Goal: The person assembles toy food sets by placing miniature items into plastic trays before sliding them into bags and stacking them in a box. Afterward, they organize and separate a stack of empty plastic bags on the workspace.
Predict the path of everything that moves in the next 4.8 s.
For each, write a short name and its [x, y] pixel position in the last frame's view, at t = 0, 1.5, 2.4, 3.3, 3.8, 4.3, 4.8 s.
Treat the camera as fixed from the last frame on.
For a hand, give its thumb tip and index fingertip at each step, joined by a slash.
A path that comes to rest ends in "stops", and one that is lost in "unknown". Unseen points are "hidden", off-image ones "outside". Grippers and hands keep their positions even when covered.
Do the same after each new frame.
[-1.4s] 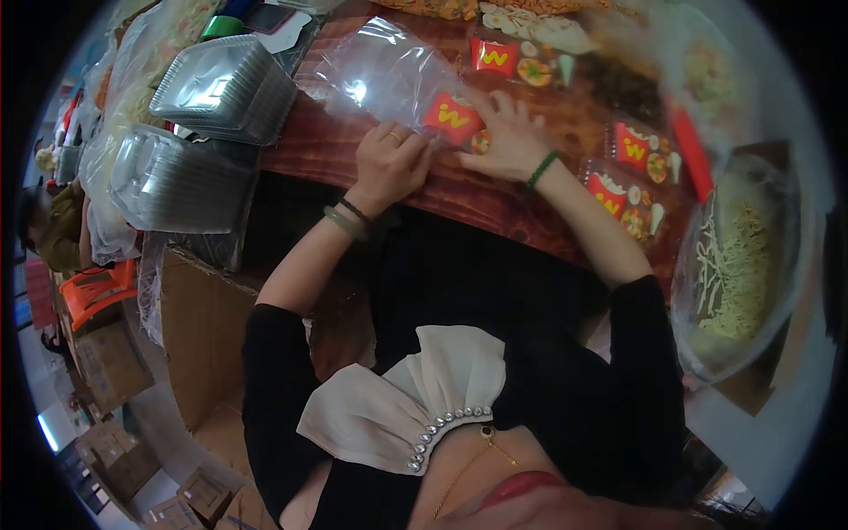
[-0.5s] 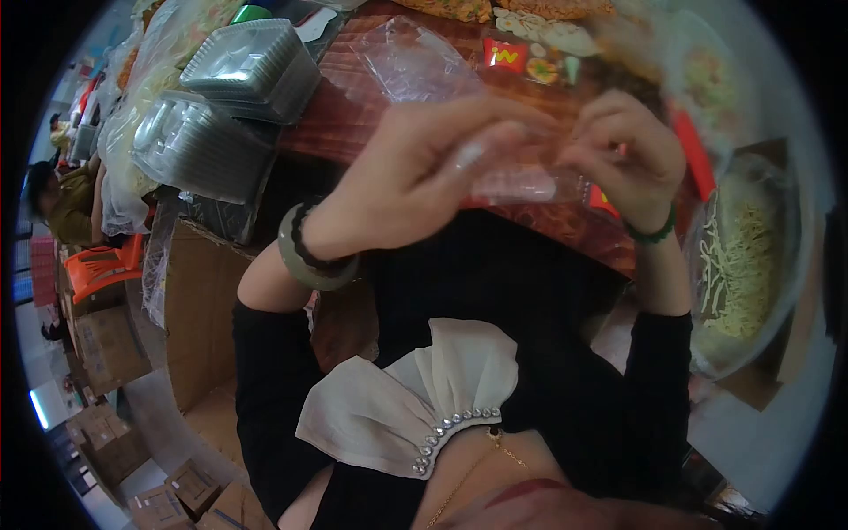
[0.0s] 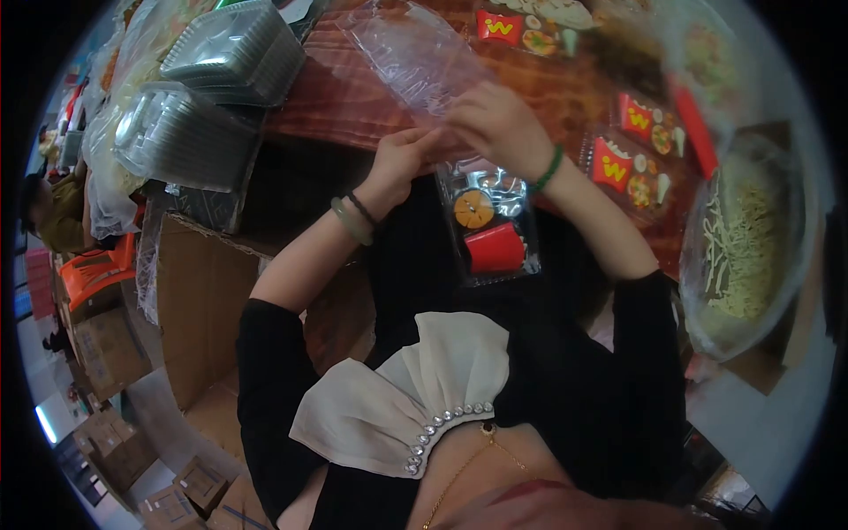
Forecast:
toy food tray with red fries carton: [488, 223] [467, 201] [455, 213] [490, 228] stops
clear plastic bag: [484, 209] [466, 188] [456, 208] [490, 228] stops
clear plastic tray lid: hidden hidden hidden [181, 55] [185, 54] [175, 57] outside
left hand: [438, 133]/[446, 131] [424, 136]/[427, 128] [438, 198]/[441, 168] [402, 171]/[405, 139] [272, 91]/[257, 72] [235, 77]/[209, 59] [267, 10]/[147, 41]
right hand: [462, 127]/[460, 113] [653, 57]/[638, 52] [515, 166]/[506, 156] [220, 44]/[230, 24] [206, 65]/[229, 41] [212, 64]/[224, 51] outside

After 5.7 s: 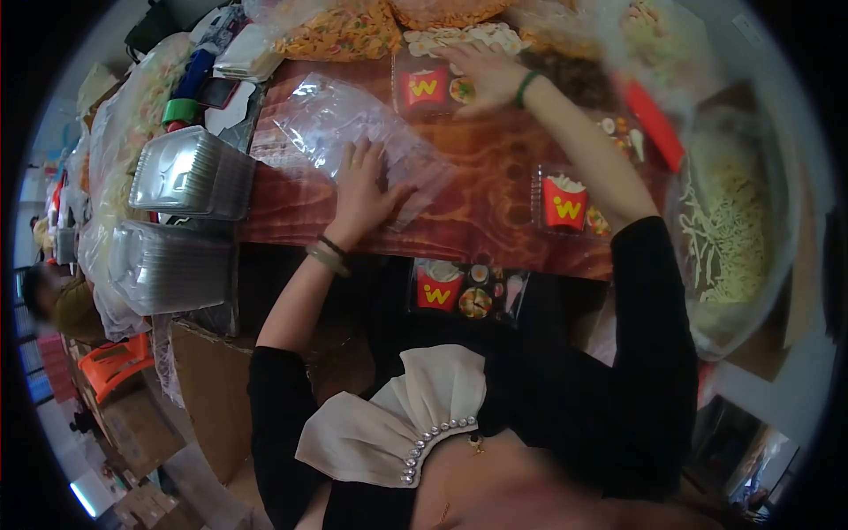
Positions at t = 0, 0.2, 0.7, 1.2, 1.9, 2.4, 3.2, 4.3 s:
toy food tray with red fries carton: [447, 89] [441, 86] [441, 104] [442, 108] [450, 177] [436, 185] [415, 164] [433, 174]
clear plastic bag: [364, 139] [339, 138] [335, 142] [336, 141] [328, 137] [325, 145] [338, 136] [340, 121]
clear plastic tray lid: [444, 85] [436, 83] [434, 102] [435, 106] [440, 177] [428, 185] [410, 164] [426, 172]
left hand: [404, 175]/[377, 138] [381, 188]/[371, 161] [375, 187]/[368, 169] [375, 188]/[368, 169] [365, 168]/[354, 167] [380, 176]/[379, 165] [388, 174]/[387, 166] [376, 153]/[359, 147]
right hand: [464, 109]/[435, 50] [454, 109]/[427, 56] [444, 133]/[431, 77] [444, 137]/[436, 79] [478, 201]/[430, 144] [461, 203]/[412, 147] [417, 186]/[411, 126] [458, 191]/[410, 144]

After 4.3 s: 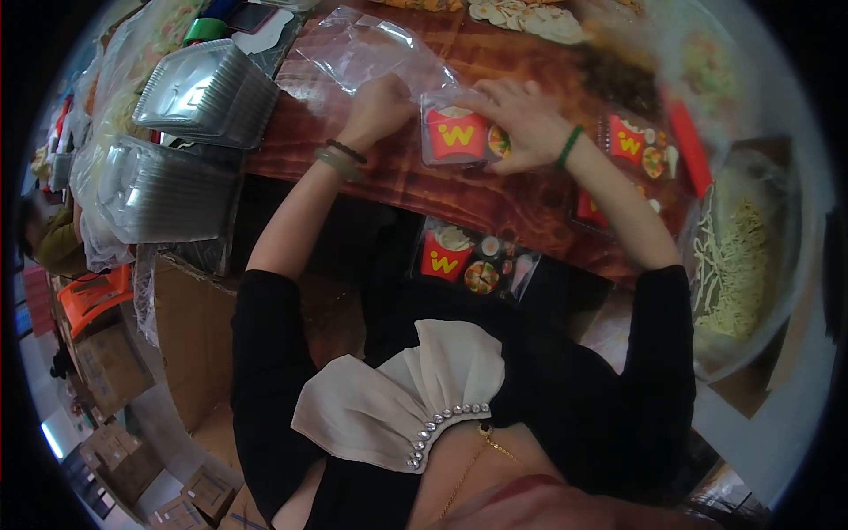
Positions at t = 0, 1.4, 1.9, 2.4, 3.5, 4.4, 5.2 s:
toy food tray with red fries carton: [477, 136] [475, 124] [482, 131] [462, 252] [458, 252] [462, 279] [454, 270]
clear plastic bag: [382, 64] [427, 100] [482, 131] [461, 236] [458, 248] [462, 279] [454, 270]
left hand: [417, 104]/[399, 94] [457, 126]/[461, 111] [553, 196]/[572, 187] [417, 175]/[429, 171] [422, 210]/[422, 201] [484, 396]/[509, 392] [364, 218]/[361, 186]
right hand: [498, 160]/[462, 100] [495, 159]/[495, 85] [548, 150]/[561, 114] [489, 156]/[506, 153] [501, 198]/[497, 186] [504, 296]/[478, 245] [169, 120]/[189, 89]

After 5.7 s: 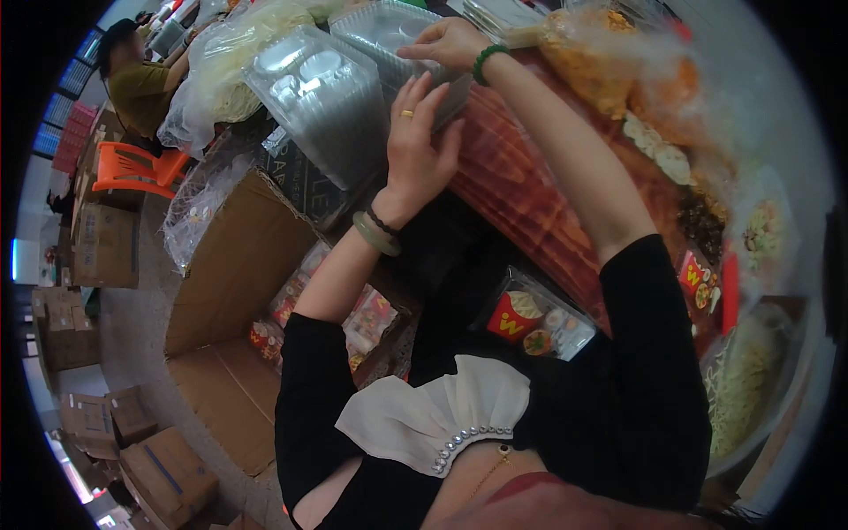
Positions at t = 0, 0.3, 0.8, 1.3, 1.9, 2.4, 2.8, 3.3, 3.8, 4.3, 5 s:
toy food tray with red fries carton: [685, 327] [685, 327] [685, 327] [685, 327] [679, 328] [646, 301] [641, 281] [629, 276] [627, 264] [633, 266] [630, 254]
clear plastic bag: hidden hidden hidden [566, 155] [566, 155] [566, 155] [572, 160] [571, 157] [570, 161] [570, 160] [580, 169]
clear plastic tray lid: [388, 34] [391, 35] [392, 35] [626, 127] [666, 315] [636, 293] [630, 274] [617, 270] [615, 258] [621, 260] [618, 248]
left hand: [456, 120]/[446, 86] [445, 103]/[428, 66] [429, 101]/[406, 64] [603, 125]/[611, 105] [678, 294]/[673, 277] [595, 214]/[600, 200] [608, 209]/[607, 191] [597, 211]/[593, 196] [599, 215]/[596, 201] [600, 214]/[596, 200] [621, 233]/[622, 228]
right hand: [399, 57]/[416, 47] [402, 56]/[419, 48] [419, 47]/[425, 43] [709, 229]/[705, 226] [664, 354]/[696, 302] [631, 333]/[663, 284] [627, 309]/[655, 259] [624, 305]/[640, 251] [617, 295]/[634, 239] [628, 296]/[639, 241] [625, 280]/[639, 219]

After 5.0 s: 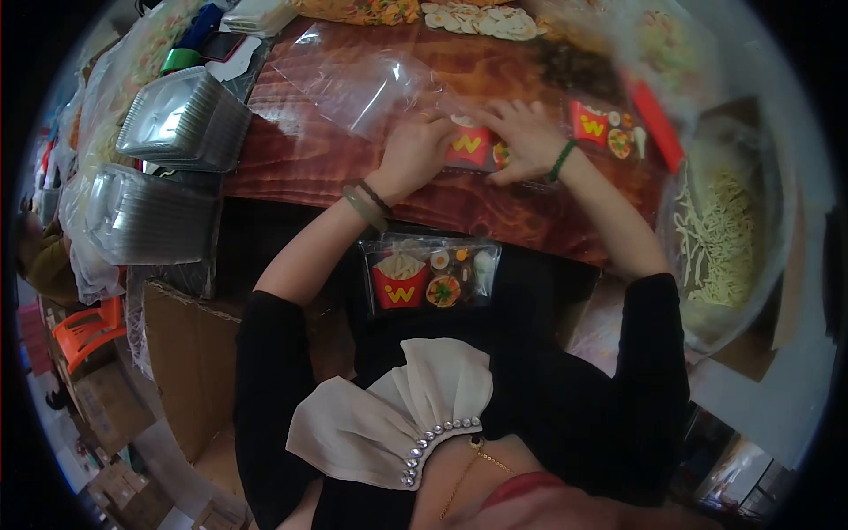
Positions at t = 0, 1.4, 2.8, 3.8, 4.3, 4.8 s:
toy food tray with red fries carton: [482, 147] [508, 211] [441, 252] [479, 258] [417, 291] [428, 274]
clear plastic bag: [382, 95] [507, 189] [439, 240] [480, 254] [420, 289] [430, 273]
left hand: [453, 133]/[452, 126] [520, 188]/[552, 161] [393, 201]/[392, 179] [449, 346]/[471, 342] [394, 288]/[376, 245] [388, 287]/[355, 226]
right hand: [498, 176]/[470, 104] [575, 173]/[592, 149] [506, 114]/[495, 117] [530, 207]/[496, 242] [405, 257]/[397, 215] [151, 154]/[170, 122]

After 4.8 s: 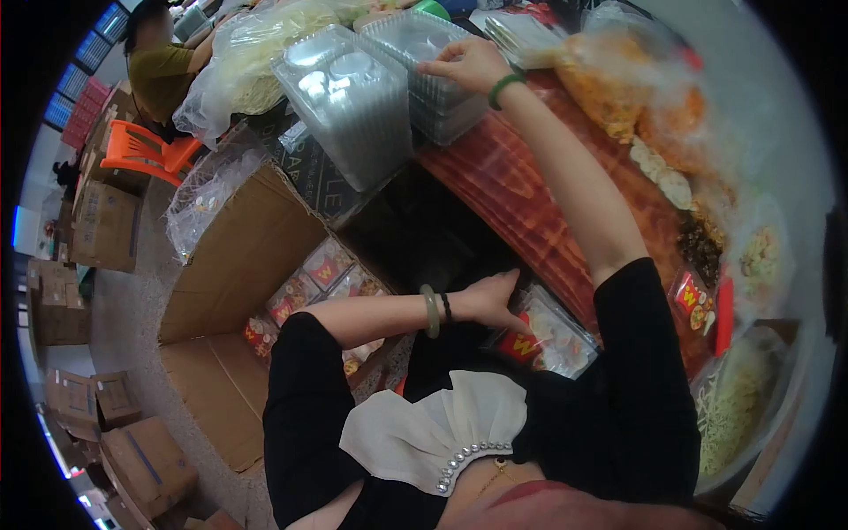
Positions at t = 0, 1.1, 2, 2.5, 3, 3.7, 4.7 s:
toy food tray with red fries carton: [693, 302] [693, 302] [693, 302] [693, 302] [687, 305] [649, 263] [625, 260]
clear plastic bag: [560, 151] [560, 151] [560, 151] [560, 151] [560, 151] [560, 149] [547, 165]
clear plastic tray lid: [413, 42] [415, 43] [521, 81] [679, 294] [677, 299] [635, 258] [604, 254]
left hand: [527, 332]/[517, 269] [469, 114]/[440, 72] [575, 111]/[498, 31] [706, 290]/[701, 284] [628, 428]/[653, 424] [579, 192]/[578, 184] [594, 211]/[592, 196]
right hand: [417, 72]/[438, 64] [428, 66]/[444, 69] [673, 151]/[680, 124] [685, 341]/[718, 287] [679, 338]/[705, 292] [640, 289]/[665, 247] [628, 289]/[637, 233]

